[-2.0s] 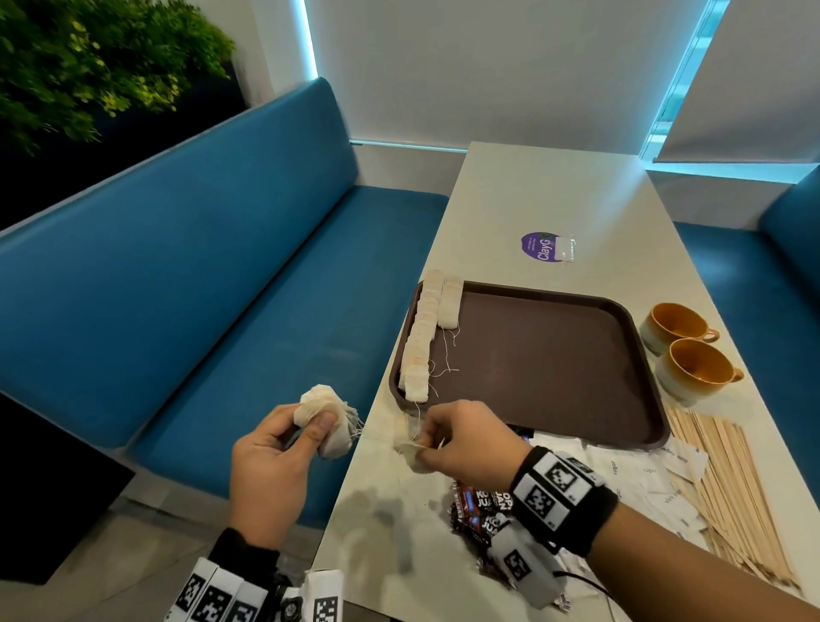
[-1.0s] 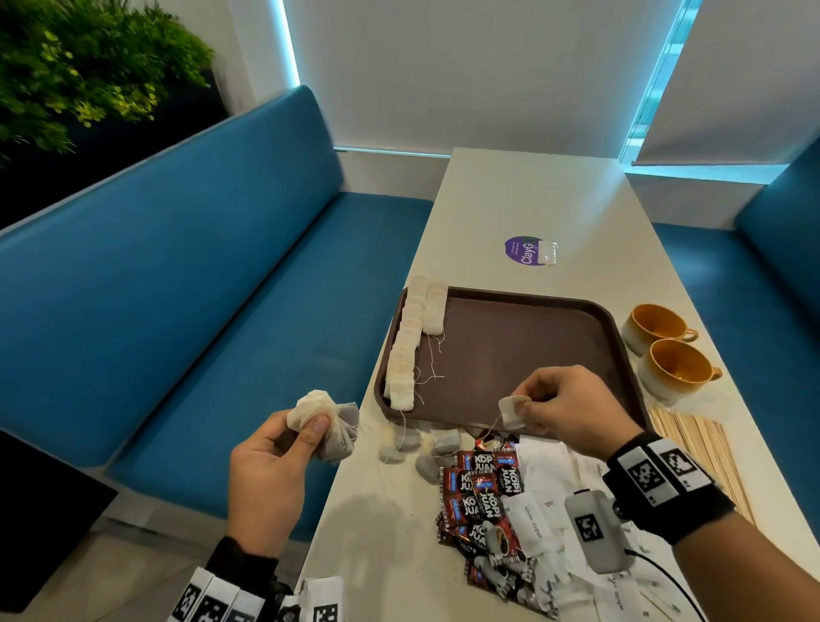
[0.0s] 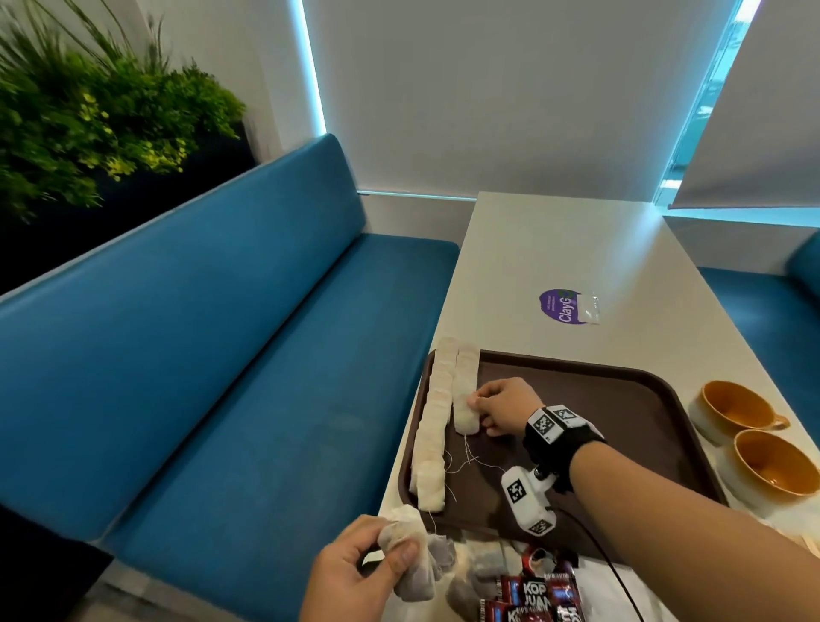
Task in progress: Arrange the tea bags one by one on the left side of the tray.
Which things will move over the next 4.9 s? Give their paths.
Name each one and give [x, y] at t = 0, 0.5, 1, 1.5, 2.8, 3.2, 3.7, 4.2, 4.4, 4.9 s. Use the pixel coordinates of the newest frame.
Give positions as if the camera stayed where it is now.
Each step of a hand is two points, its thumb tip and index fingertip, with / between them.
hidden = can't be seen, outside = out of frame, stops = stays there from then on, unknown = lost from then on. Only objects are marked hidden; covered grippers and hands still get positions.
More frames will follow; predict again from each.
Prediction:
bunch of white tea bags: [413, 551] [404, 553] [410, 554] [460, 595] [418, 564] [401, 566] [405, 567] [404, 571] [409, 575] [440, 589]
white tea bag: hidden hidden hidden hidden [493, 411] [462, 426] stops
left hand: [422, 550]/[414, 546] [415, 556]/[410, 545] [414, 551]/[417, 543] [469, 592]/[469, 573] [428, 562]/[425, 550] [421, 561]/[411, 553] [417, 568]/[417, 561] [418, 569]/[412, 553] [418, 577]/[418, 559] [450, 585]/[446, 579]
right hand: [468, 401]/[471, 408] [465, 393]/[473, 389] [454, 473]/[458, 473] [481, 543]/[480, 550] [504, 398]/[503, 404] [462, 411]/[466, 418] [471, 410]/[477, 410] [483, 432]/[483, 435] [472, 451]/[470, 453] [452, 530]/[453, 527]

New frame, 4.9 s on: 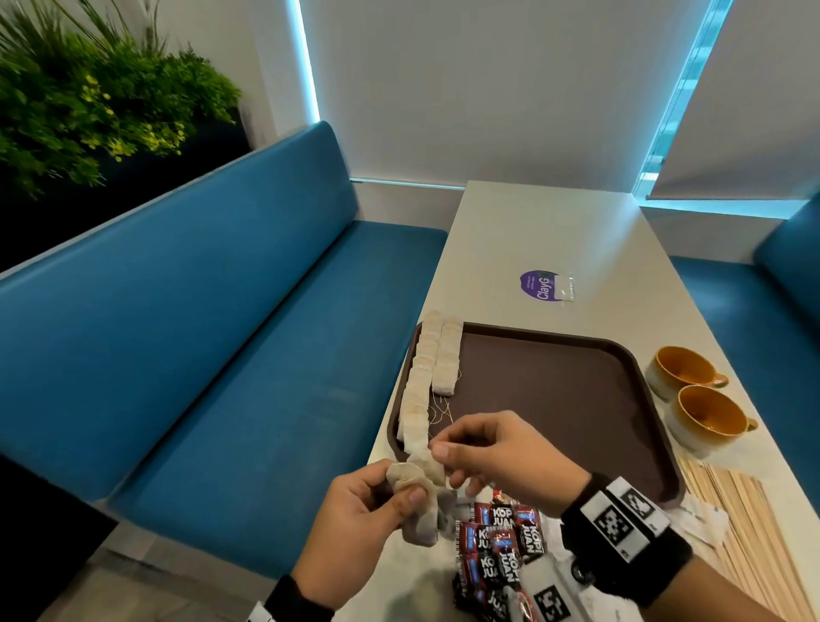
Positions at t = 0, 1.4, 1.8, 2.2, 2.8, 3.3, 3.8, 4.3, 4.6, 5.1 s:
bunch of white tea bags: [420, 495] [382, 487] [383, 488] [384, 479] [420, 480] [410, 488] [386, 488] [379, 485] [378, 483] [390, 473]
white tea bag: hidden hidden hidden hidden [450, 501] [469, 431] [441, 425] [440, 412] stops
left hand: [429, 489]/[426, 490] [389, 484]/[396, 478] [391, 485]/[395, 478] [387, 465]/[393, 467] [445, 483]/[439, 470] [422, 498]/[431, 488] [400, 494]/[410, 486] [393, 492]/[400, 482] [393, 494]/[395, 483] [410, 471]/[416, 467]
right hand: [431, 450]/[432, 452] [446, 385]/[452, 386] [449, 390]/[459, 390] [439, 407]/[439, 409] [458, 470]/[458, 477] [482, 416]/[484, 421] [442, 401]/[446, 408] [442, 395]/[449, 398] [446, 382]/[455, 390] [408, 458]/[416, 453]

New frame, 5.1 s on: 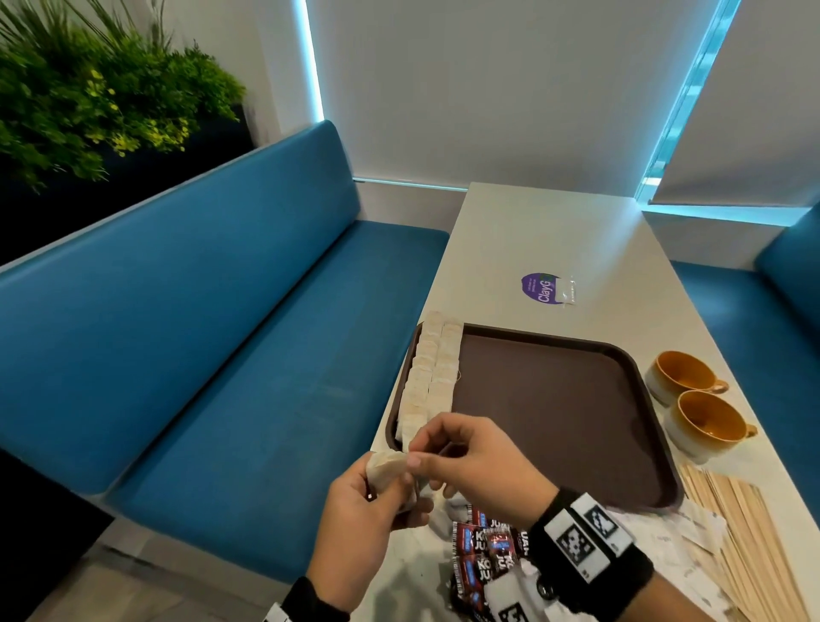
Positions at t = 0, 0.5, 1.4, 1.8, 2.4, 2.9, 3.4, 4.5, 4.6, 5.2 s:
bunch of white tea bags: [388, 473] [424, 485] [445, 492] [418, 490] [383, 492] [371, 492] [413, 459] [433, 485] [440, 492] [424, 490]
white tea bag: hidden hidden [483, 484] [470, 492] [455, 440] [440, 427] stops
left hand: [409, 472]/[414, 467] [441, 493]/[445, 471] [478, 521]/[475, 486] [460, 513]/[445, 492] [397, 511]/[408, 493] [383, 505]/[392, 491] [417, 470]/[428, 469] [432, 509]/[453, 482] [443, 511]/[461, 487] [450, 507]/[451, 485]
right hand: [406, 458]/[414, 453] [455, 479]/[453, 478] [481, 482]/[475, 472] [480, 486]/[472, 482] [462, 417]/[459, 425] [441, 406]/[445, 406] [444, 431]/[444, 431] [457, 484]/[461, 471] [464, 488]/[468, 476] [469, 469]/[469, 461]

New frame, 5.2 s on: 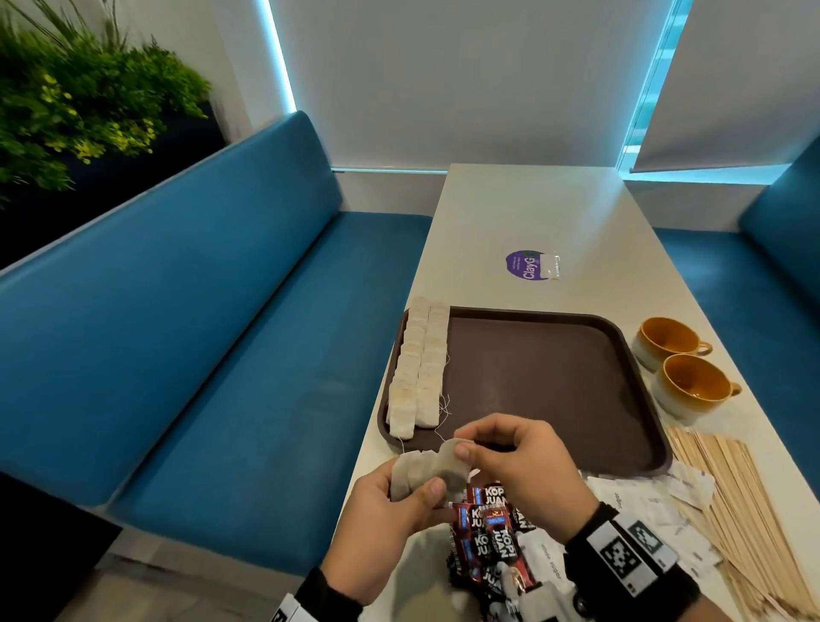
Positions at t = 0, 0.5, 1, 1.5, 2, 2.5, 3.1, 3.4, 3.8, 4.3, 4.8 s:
bunch of white tea bags: [414, 473] [402, 455] [414, 453] [413, 449] [401, 440] hidden hidden hidden hidden hidden hidden
white tea bag: [452, 463] [433, 432] [426, 422] [426, 423] hidden hidden hidden hidden hidden hidden hidden
white tea bag: hidden hidden hidden hidden hidden [443, 419] [427, 419] stops
white tea bag: hidden hidden hidden hidden hidden [374, 433] [394, 417] [402, 418] stops
left hand: [440, 488]/[441, 466] [413, 465]/[418, 468] [428, 460]/[437, 444] [425, 458]/[439, 438] [400, 465]/[420, 437] [380, 447]/[395, 437] [396, 421]/[400, 421] [398, 426]/[399, 414] [399, 419]/[394, 407] [408, 424]/[414, 426] [401, 432]/[414, 423]
right hand: [457, 449]/[456, 441] [427, 414]/[431, 418] [423, 403]/[426, 396] [435, 413]/[438, 410] [420, 417]/[423, 410] [447, 418]/[447, 422] [434, 427]/[437, 414] [431, 437]/[436, 420] [431, 430]/[436, 413] [429, 438]/[441, 418] [439, 428]/[437, 424]

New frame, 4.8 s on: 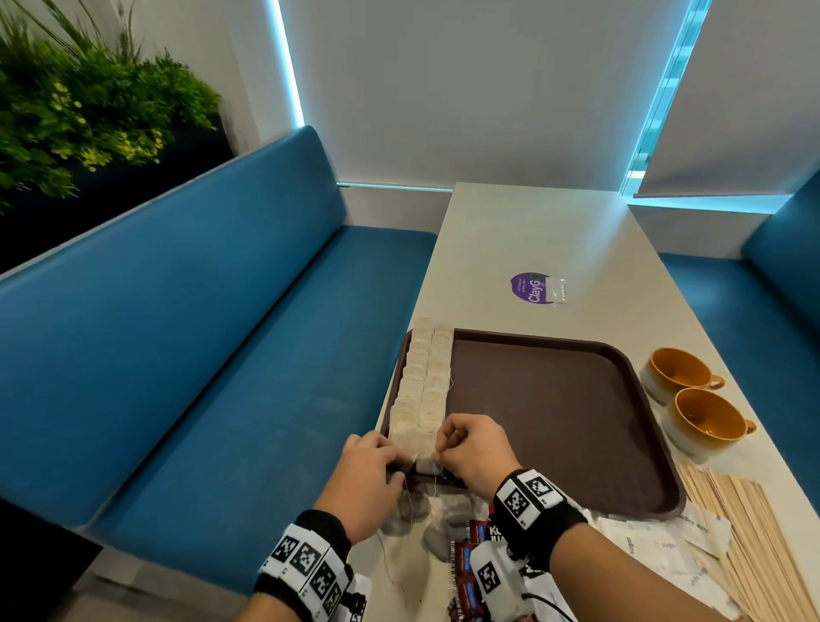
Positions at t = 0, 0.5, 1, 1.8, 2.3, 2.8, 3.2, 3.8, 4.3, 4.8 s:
small bunch of greyish tea bags: hidden hidden hidden hidden hidden hidden [438, 544] [443, 536] [455, 535] [464, 585]
greyish tea bag: hidden hidden hidden hidden [403, 578] [405, 559] [389, 554] [435, 542] hidden hidden
greyish tea bag: hidden hidden hidden hidden hidden hidden outside outside outside [399, 573]
left hand: [403, 462]/[416, 453] [400, 467]/[416, 442] [408, 478]/[416, 446] [419, 550]/[435, 504] [396, 547]/[407, 541] [397, 545]/[402, 539] [389, 538]/[382, 538] [440, 518]/[448, 520] [393, 567]/[400, 534] [394, 557]/[403, 566]
right hand: [443, 459]/[440, 455] [428, 464]/[431, 450] [423, 461]/[424, 448] [454, 533]/[444, 515] [450, 517]/[447, 510] [433, 529]/[430, 517] [448, 521]/[445, 523] [453, 522]/[460, 513] [462, 528]/[467, 533] [472, 578]/[475, 578]

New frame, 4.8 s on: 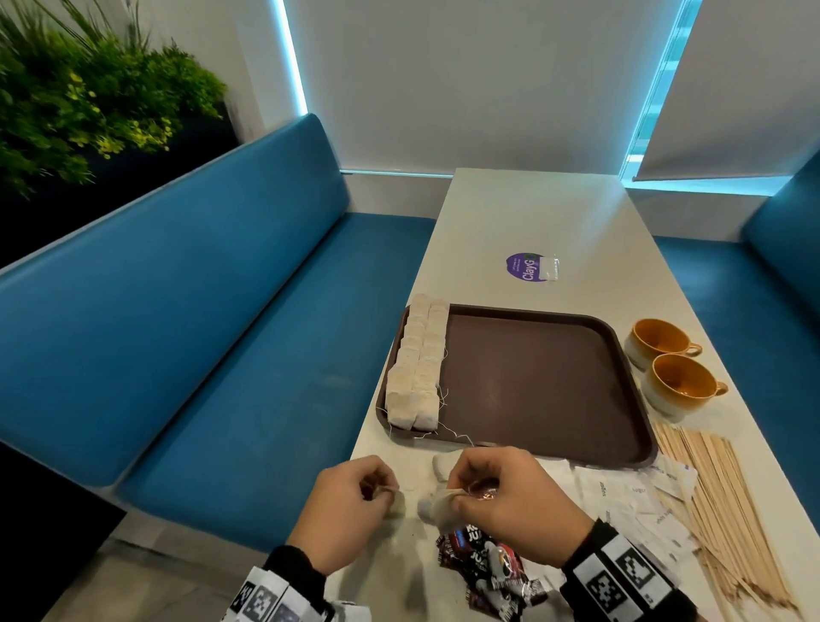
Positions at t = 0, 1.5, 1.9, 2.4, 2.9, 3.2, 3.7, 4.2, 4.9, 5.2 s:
small bunch of greyish tea bags: [447, 509] [529, 473] [492, 487] [480, 476] [514, 475] [514, 475] [481, 504] [483, 485] [493, 486] [467, 507]
greyish tea bag: hidden [460, 468] [452, 449] [472, 456] hidden hidden hidden hidden hidden hidden
greyish tea bag: hidden hidden [444, 496] [444, 496] [453, 490] [457, 486] [459, 460] hidden hidden hidden
greyish tea bag: hidden hidden [435, 511] [435, 511] [435, 511] [435, 511] [435, 511] [435, 511] [433, 486] [446, 470]
left hand: [389, 494]/[396, 500] [459, 461]/[463, 459] [447, 447]/[454, 446] [442, 452]/[472, 450] [457, 475]/[463, 460] [455, 473]/[461, 474] [467, 475]/[462, 434] [424, 477]/[441, 467] [428, 469]/[435, 474] [458, 465]/[447, 474]
right hand: [454, 504]/[456, 504] [543, 468]/[538, 460] [507, 482]/[499, 476] [492, 466]/[486, 462] [526, 466]/[515, 457] [527, 466]/[516, 463] [492, 489]/[472, 458] [494, 470]/[486, 469] [503, 473]/[495, 470] [476, 487]/[468, 484]

